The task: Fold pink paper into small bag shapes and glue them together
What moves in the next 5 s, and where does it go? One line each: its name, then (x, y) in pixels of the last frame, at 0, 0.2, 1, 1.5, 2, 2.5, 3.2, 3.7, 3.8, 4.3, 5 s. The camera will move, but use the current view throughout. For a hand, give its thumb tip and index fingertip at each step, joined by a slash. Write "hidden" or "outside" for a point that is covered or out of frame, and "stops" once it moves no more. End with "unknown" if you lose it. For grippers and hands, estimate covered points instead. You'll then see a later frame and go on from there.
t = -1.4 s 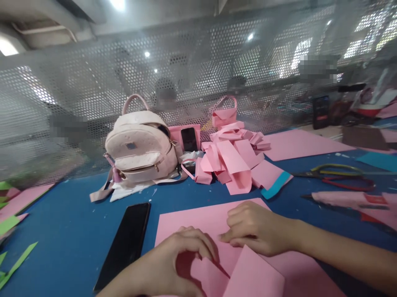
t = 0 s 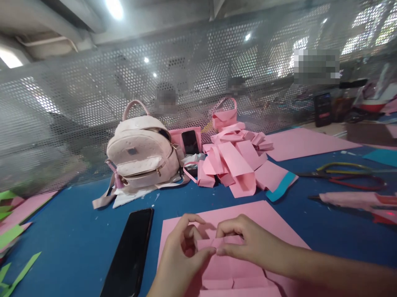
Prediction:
folded pink paper bag piece: (232, 274) (231, 273) (242, 287) (242, 282) (240, 283) (218, 250) (217, 252) (223, 255) (223, 255) (225, 257) (230, 262)
left hand: (214, 249)/(205, 226) (213, 246)/(200, 248) (216, 251)/(223, 255) (222, 259)/(233, 264) (227, 256)/(211, 260) (198, 225)/(191, 226) (200, 228)/(197, 232) (203, 239)/(199, 242) (203, 240)/(200, 245) (204, 245)/(202, 251) (206, 255)/(202, 256)
right hand: (214, 253)/(219, 251) (216, 241)/(223, 248) (219, 250)/(225, 255) (218, 249)/(227, 255) (220, 249)/(224, 250) (221, 225)/(229, 225) (223, 224)/(227, 224) (224, 226)/(225, 229) (224, 227)/(225, 229) (225, 228)/(225, 231) (225, 230)/(224, 234)

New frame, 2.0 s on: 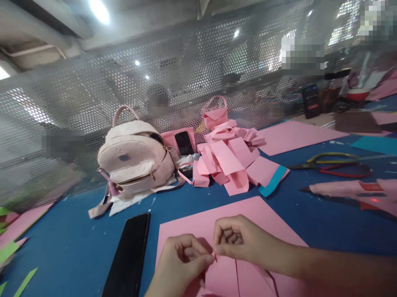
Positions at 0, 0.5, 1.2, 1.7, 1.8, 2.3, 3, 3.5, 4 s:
folded pink paper bag piece: (234, 280) (212, 250) (212, 252) (218, 254) (218, 254) (220, 256) (225, 261) (225, 261) (227, 255)
left hand: (221, 255)/(206, 261) (191, 226)/(186, 228) (194, 229)/(192, 233) (198, 240)/(196, 243) (198, 241)/(196, 246) (199, 246)/(197, 252) (201, 256)/(198, 257) (198, 254)/(197, 260) (202, 246)/(197, 247)
right hand: (214, 249)/(219, 249) (215, 224)/(224, 224) (217, 223)/(221, 223) (218, 225)/(220, 227) (219, 226)/(220, 228) (219, 226)/(220, 230) (220, 229)/(219, 233) (220, 229)/(219, 234) (218, 219)/(218, 224)

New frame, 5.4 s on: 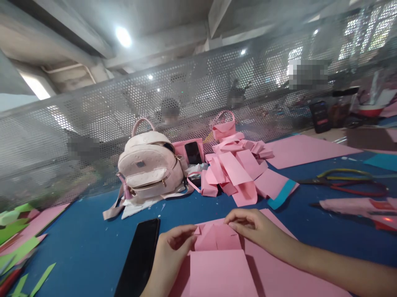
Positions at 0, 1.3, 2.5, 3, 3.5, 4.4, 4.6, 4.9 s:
folded pink paper bag piece: (219, 257) (245, 296) (235, 295) (234, 296) outside (233, 290) (233, 291) (221, 289)
left hand: (199, 236)/(198, 230) (220, 273)/(227, 264) (227, 271)/(214, 278) (230, 273)/(213, 283) (228, 290)/(219, 288) (230, 266)/(218, 282) (232, 275)/(218, 281) (222, 273)/(211, 268)
right hand: (227, 222)/(227, 230) (224, 261)/(248, 269) (221, 265)/(247, 274) (227, 272)/(233, 281) (232, 275)/(235, 283) (227, 262)/(234, 272) (228, 264)/(234, 271) (227, 275)/(231, 272)

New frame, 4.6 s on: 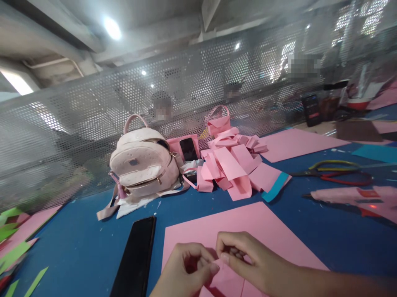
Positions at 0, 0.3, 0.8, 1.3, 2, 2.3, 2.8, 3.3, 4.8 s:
folded pink paper bag piece: (228, 283) (217, 282) (224, 277) (226, 273) (227, 270) (228, 270) (230, 273) (231, 274) (235, 286)
left hand: (227, 268)/(214, 275) (218, 267)/(207, 262) (211, 258)/(222, 264) (217, 259)/(210, 258) (213, 258)/(215, 255) (214, 261)/(218, 253) (221, 266)/(210, 255) (219, 265)/(217, 257) (222, 266)/(213, 273)
right hand: (224, 257)/(229, 264) (223, 268)/(226, 265) (227, 247)/(226, 255) (228, 248)/(237, 262) (229, 248)/(231, 258) (228, 248)/(230, 259) (229, 251)/(224, 258) (246, 242)/(241, 261) (225, 271)/(228, 263)

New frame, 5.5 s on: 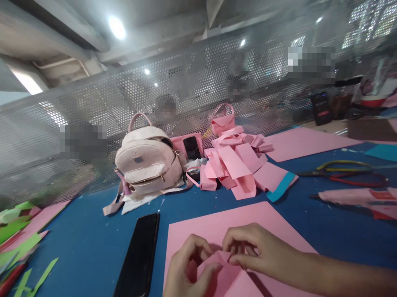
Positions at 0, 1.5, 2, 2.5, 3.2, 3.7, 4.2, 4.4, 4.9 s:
left hand: (222, 260)/(211, 257) (220, 273)/(232, 270) (216, 271)/(235, 281) (215, 274)/(234, 274) (212, 256)/(221, 255) (222, 267)/(226, 261) (225, 267)/(227, 271) (225, 264)/(226, 269) (224, 266)/(222, 268)
right hand: (229, 262)/(228, 259) (231, 278)/(229, 273) (231, 277)/(232, 274) (232, 278)/(228, 271) (223, 255)/(219, 253) (230, 260)/(223, 256) (227, 263)/(225, 264) (225, 267)/(221, 265) (225, 270)/(222, 266)

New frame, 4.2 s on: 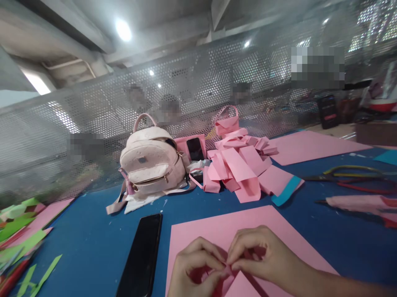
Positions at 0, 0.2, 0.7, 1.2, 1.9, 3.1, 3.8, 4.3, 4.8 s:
folded pink paper bag piece: (236, 284) (236, 285) (235, 286) (236, 287) (239, 289) (234, 288) (235, 275) (240, 278) (239, 284)
left hand: (229, 272)/(232, 276) (229, 268)/(231, 273) (229, 270)/(227, 272) (231, 270)/(225, 269) (230, 274)/(232, 277) (225, 265)/(225, 272) (226, 255)/(217, 237) (216, 253)/(218, 264) (225, 262)/(216, 292)
right hand: (231, 267)/(229, 269) (229, 271)/(225, 269) (229, 275)/(225, 270) (224, 275)/(227, 273) (234, 274)/(231, 273) (234, 266)/(234, 269) (234, 235)/(251, 249) (231, 242)/(230, 243) (233, 260)/(236, 270)

